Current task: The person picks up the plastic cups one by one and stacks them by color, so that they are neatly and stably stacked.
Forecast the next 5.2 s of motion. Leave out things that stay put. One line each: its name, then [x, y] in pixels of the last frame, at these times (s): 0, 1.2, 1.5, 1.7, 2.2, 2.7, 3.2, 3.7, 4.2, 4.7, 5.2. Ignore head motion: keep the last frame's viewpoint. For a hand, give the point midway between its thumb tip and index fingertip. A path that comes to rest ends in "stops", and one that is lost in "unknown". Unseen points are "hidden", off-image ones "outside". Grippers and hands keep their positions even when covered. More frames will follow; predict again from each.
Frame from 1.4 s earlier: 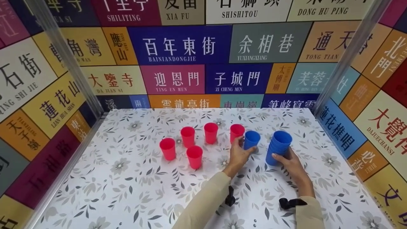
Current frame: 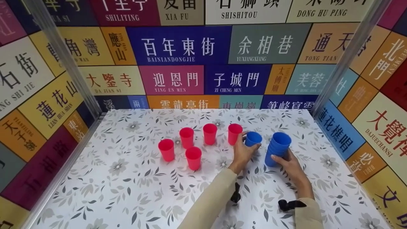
blue plastic cup: [252, 141] [267, 121] [278, 121] [283, 121] [286, 128] [281, 139] stops
left hand: [258, 134] [273, 114] [283, 113] [288, 112] [291, 120] [285, 121] [275, 119] [257, 130] [230, 138] [194, 134] [171, 133]

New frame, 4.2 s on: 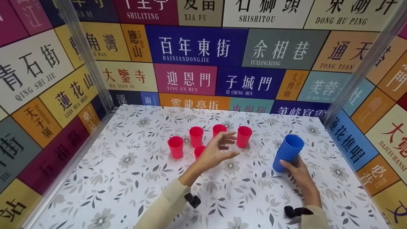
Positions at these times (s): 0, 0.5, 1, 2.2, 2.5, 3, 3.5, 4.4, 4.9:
left hand: [241, 139] [205, 133] [182, 130] [178, 137] stops

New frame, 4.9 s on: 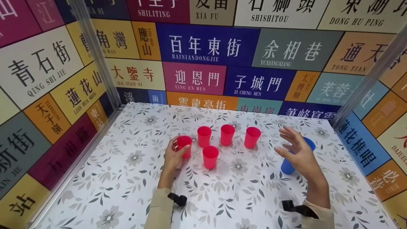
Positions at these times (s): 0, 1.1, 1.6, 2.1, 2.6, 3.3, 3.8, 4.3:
red plastic cup: [211, 157] [211, 157] [211, 157] [210, 157] [208, 151] [202, 137] [195, 131] [185, 131]
right hand: [284, 133] [224, 141] [215, 147] [213, 149] [211, 142] [205, 128] [197, 122] [188, 122]

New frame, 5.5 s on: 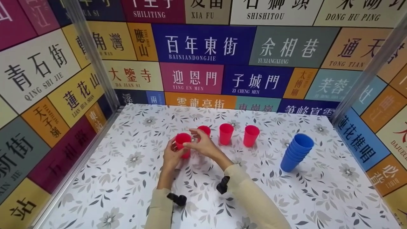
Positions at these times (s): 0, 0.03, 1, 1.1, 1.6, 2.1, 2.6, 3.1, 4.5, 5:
red plastic cup: [251, 136] [251, 136] [251, 136] [251, 136] [251, 136] [251, 136] [251, 136] [250, 135] [240, 116] [224, 116]
right hand: [191, 133] [192, 134] [232, 130] [236, 128] [249, 124] [257, 123] [256, 125] [255, 126] [243, 108] [225, 108]

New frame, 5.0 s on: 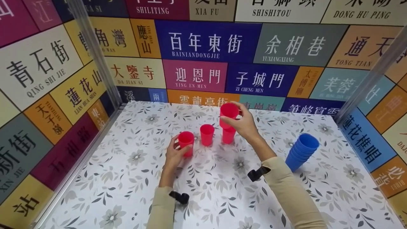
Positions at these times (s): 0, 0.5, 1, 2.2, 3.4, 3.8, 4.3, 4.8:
red plastic cup: [228, 115] [210, 120] [197, 122] [186, 137] stops
right hand: [229, 107] [211, 111] [199, 114] [192, 122] [230, 116] [234, 120] stops

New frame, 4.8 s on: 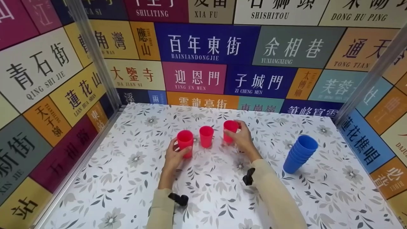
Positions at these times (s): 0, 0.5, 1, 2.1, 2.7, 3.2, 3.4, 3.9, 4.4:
red plastic cup: [230, 131] [228, 121] [217, 118] [187, 122] [186, 132] [185, 136] stops
right hand: [233, 122] [231, 113] [220, 109] [189, 115] [188, 124] [194, 121] [199, 118] [209, 119] [212, 124]

